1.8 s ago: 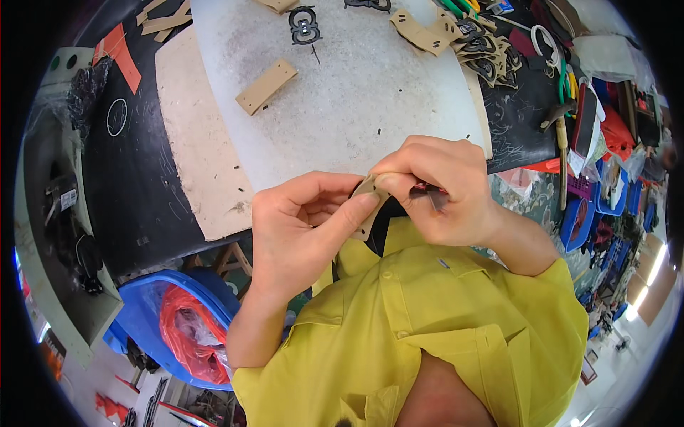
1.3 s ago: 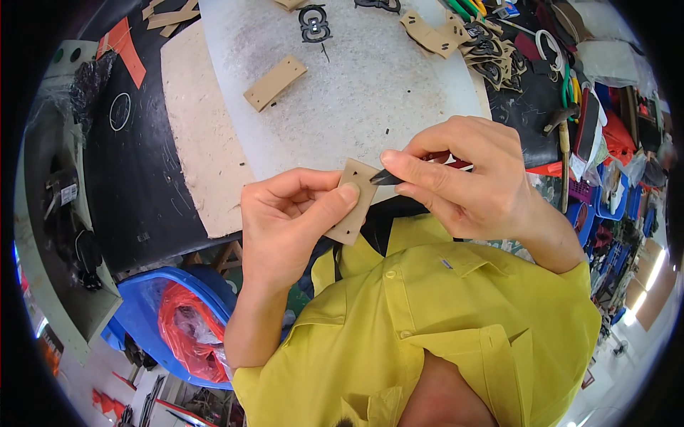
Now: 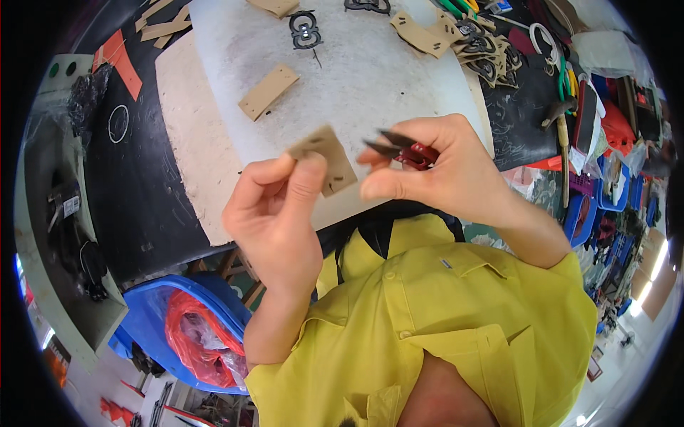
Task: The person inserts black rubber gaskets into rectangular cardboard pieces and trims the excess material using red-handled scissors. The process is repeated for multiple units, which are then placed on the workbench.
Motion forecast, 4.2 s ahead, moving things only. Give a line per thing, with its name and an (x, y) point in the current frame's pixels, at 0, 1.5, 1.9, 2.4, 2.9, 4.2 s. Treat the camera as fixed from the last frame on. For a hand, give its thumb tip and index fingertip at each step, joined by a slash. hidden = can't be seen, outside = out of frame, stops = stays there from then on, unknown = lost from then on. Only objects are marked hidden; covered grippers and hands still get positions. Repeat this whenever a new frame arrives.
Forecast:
red-handled thread snips: (408, 153) (391, 180) (363, 178) (519, 44) (457, 55) (437, 133)
tan piece with black gasket attached: (324, 162) (343, 148) (357, 148) (456, 48) (466, 31) (466, 31)
black double-ring gasket: (368, 4) (368, 4) (368, 4) (368, 4) (368, 47) (351, 153)
left hand: (308, 168)/(304, 162) (300, 169)/(322, 142) (330, 180)/(322, 144) (358, 58)/(376, 30) (355, 37)/(366, 14) (340, 157)/(324, 133)
right hand: (370, 189)/(364, 164) (386, 181)/(376, 168) (376, 179)/(376, 174) (478, 43)/(466, 34) (421, 45)/(418, 37) (384, 154)/(393, 142)

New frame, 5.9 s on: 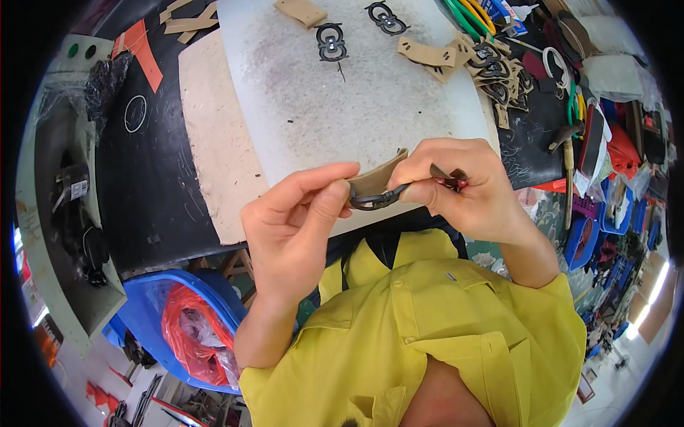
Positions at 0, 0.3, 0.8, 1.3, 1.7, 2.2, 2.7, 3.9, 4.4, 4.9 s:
red-handled thread snips: (449, 178) (442, 204) (451, 181) (451, 164) (444, 207) (425, 213) (425, 188) (430, 150) (439, 156) (445, 192)
black double-ring gasket: (378, 199) (375, 197) (383, 200) (390, 188) (388, 204) (383, 207) (378, 203) (377, 184) (372, 184) (371, 173)
tan rectangular cardboard piece: (376, 176) (369, 169) (381, 174) (386, 172) (382, 186) (382, 190) (380, 193) (371, 176) (377, 171) (375, 189)
left hand: (338, 190)/(347, 167) (344, 188)/(345, 156) (350, 204)/(352, 173) (373, 216)/(358, 174) (362, 194)/(367, 177) (362, 200)/(370, 180) (357, 206)/(362, 188) (364, 194)/(341, 143) (368, 206)/(355, 164) (353, 200)/(351, 173)
right hand: (403, 190)/(399, 181) (411, 196)/(395, 183) (407, 193)/(399, 179) (404, 191)/(405, 174) (404, 202)/(407, 185) (401, 205)/(404, 190) (384, 214)/(392, 186) (396, 177)/(393, 179) (401, 175)/(398, 183) (403, 185)/(397, 166)

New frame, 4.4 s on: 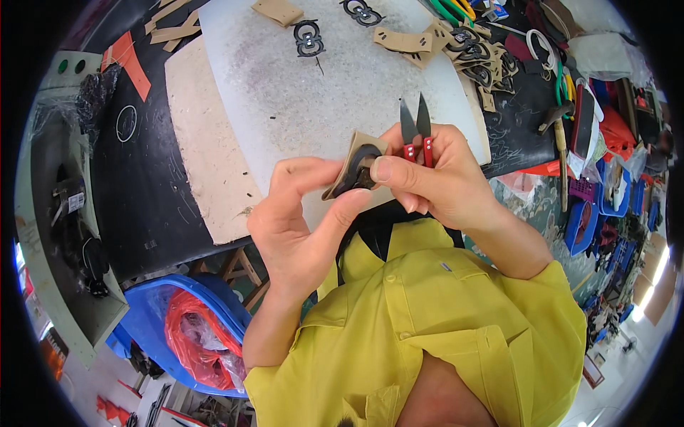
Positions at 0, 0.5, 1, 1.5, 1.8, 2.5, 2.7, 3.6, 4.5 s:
red-handled thread snips: (418, 139) (428, 175) (425, 176) (443, 177) (421, 165) (418, 170) (396, 180) (420, 173) (402, 171)
black double-ring gasket: (355, 173) (354, 162) (365, 163) (380, 167) hidden hidden hidden hidden (329, 151)
tan rectangular cardboard piece: (356, 158) (357, 176) (363, 186) (376, 188) (370, 198) (352, 203) (357, 205) (350, 165) (330, 166)
left hand: (352, 194)/(335, 152) (337, 190)/(334, 162) (371, 195)/(353, 162) (389, 195)/(371, 166) (368, 192)/(366, 176) (347, 194)/(350, 188) (353, 195)/(353, 190) (334, 162)/(334, 154) (314, 171)/(316, 164)
right hand: (379, 159)/(380, 169) (385, 170)/(378, 153) (385, 167)/(383, 164) (396, 158)/(397, 162) (384, 165)/(387, 163) (406, 186)/(398, 165) (410, 187)/(403, 170) (380, 195)/(380, 169) (405, 183)/(388, 158)

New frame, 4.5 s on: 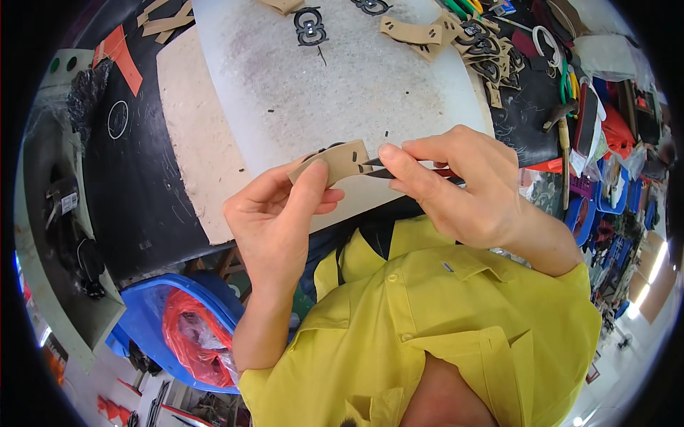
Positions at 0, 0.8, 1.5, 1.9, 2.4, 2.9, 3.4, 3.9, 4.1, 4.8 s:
red-handled thread snips: (411, 170) (400, 182) (375, 176) (442, 123) (438, 130) (411, 216) (506, 64) (451, 76) (461, 91) (437, 179)
black double-ring gasket: (332, 146) (338, 124) (363, 142) (384, 166) (377, 169) (377, 187) (485, 43) (469, 37) stops
tan rectangular cardboard piece: (333, 163) (350, 141) (365, 154) (384, 175) (372, 174) (367, 188) (477, 38) (464, 35) stops
black double-ring gasket: (371, 4) (371, 4) (371, 4) (371, 4) (371, 4) (371, 4) (371, 4) (354, 40) (376, 103) (366, 151)
left hand: (316, 168)/(318, 161) (309, 161)/(341, 141) (340, 177)/(335, 136) (324, 161)/(321, 121) (337, 169)/(358, 160) (325, 179)/(341, 182) (344, 29)/(337, 16) (353, 36)/(347, 19) (372, 97)/(366, 76) (368, 147)/(364, 128)
right hand: (413, 182)/(397, 156) (403, 184)/(392, 165) (389, 177)/(391, 164) (411, 138)/(393, 157) (404, 142)/(378, 152) (381, 198)/(379, 155) (472, 48)/(484, 20) (437, 67)/(432, 40) (408, 97)/(402, 92) (399, 161)/(404, 141)

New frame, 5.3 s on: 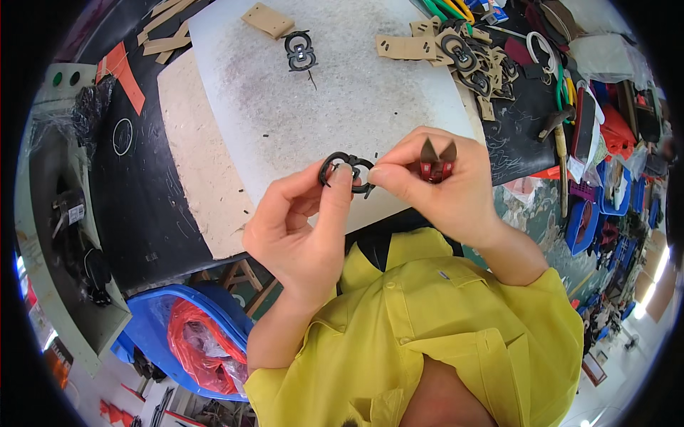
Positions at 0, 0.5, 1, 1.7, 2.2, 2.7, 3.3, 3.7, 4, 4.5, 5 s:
red-handled thread snips: (436, 165) (410, 220) (465, 144) (428, 160) (390, 182) (392, 170) (408, 156) (403, 203) (405, 206) (409, 167) (417, 177)
black double-ring gasket: (347, 173) (341, 164) (406, 106) (367, 156) (333, 190) (332, 191) (344, 180) (352, 205) (352, 209) (353, 202) (348, 184)
tan rectangular cardboard piece: (267, 20) (267, 20) (267, 30) (313, 159) (313, 165) (328, 170) (337, 171) (342, 185) (346, 192) (354, 198) (347, 173)
tan rectangular cardboard piece: hidden hidden (271, 36) (314, 163) (307, 158) (312, 161) (322, 158) (322, 135) stops
left hand: (339, 176)/(325, 163) (344, 167)/(331, 158) (245, 22)/(234, 7) (290, 191)/(276, 177) (286, 183)/(283, 166) (290, 194)/(294, 170) (320, 197)/(313, 168) (322, 191)/(330, 174) (323, 196)/(333, 184) (344, 215)/(323, 173) (335, 204)/(310, 159)
right hand: (378, 181)/(382, 165) (380, 186)/(379, 161) (425, 127)/(423, 106) (383, 169)/(376, 153) (348, 195)/(340, 179) (351, 192)/(351, 190) (359, 177)/(361, 164) (370, 209)/(359, 192) (360, 208)/(367, 196) (360, 202)/(360, 185) (362, 201)/(360, 188)

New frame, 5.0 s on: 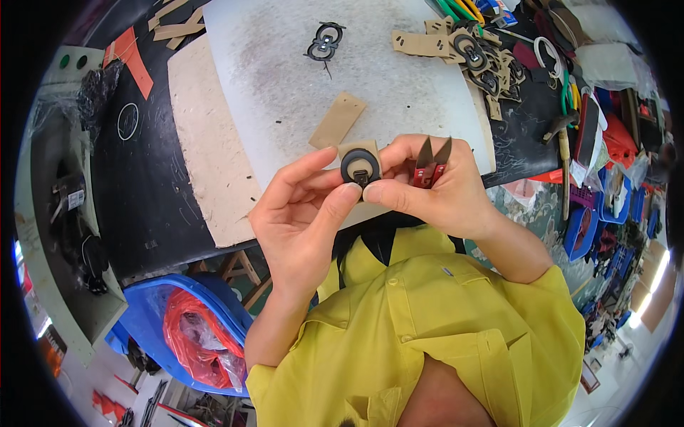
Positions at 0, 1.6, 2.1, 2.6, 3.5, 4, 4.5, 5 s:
red-handled thread snips: (430, 168) (441, 198) (431, 169) (425, 161) (407, 188) (378, 204) (424, 146) (421, 181)
black double-ring gasket: (360, 173) (377, 173) hidden hidden hidden hidden hidden (359, 171)
tan rectangular cardboard piece: (359, 162) (370, 191) (367, 187) (360, 205) (351, 217) (343, 181) (337, 158) (358, 184)
left hand: (347, 192)/(324, 146) (375, 196)/(357, 164) (359, 190)/(360, 169) (358, 198)/(362, 184) (348, 203)/(355, 198) (334, 176)/(335, 163) (324, 164)/(325, 148) (343, 192)/(341, 172)
right hand: (374, 189)/(373, 177) (384, 172)/(387, 171) (388, 172)/(390, 172) (387, 176)/(399, 182) (420, 190)/(403, 182) (390, 208)/(384, 195) (380, 185)/(371, 164) (389, 182)/(376, 148)

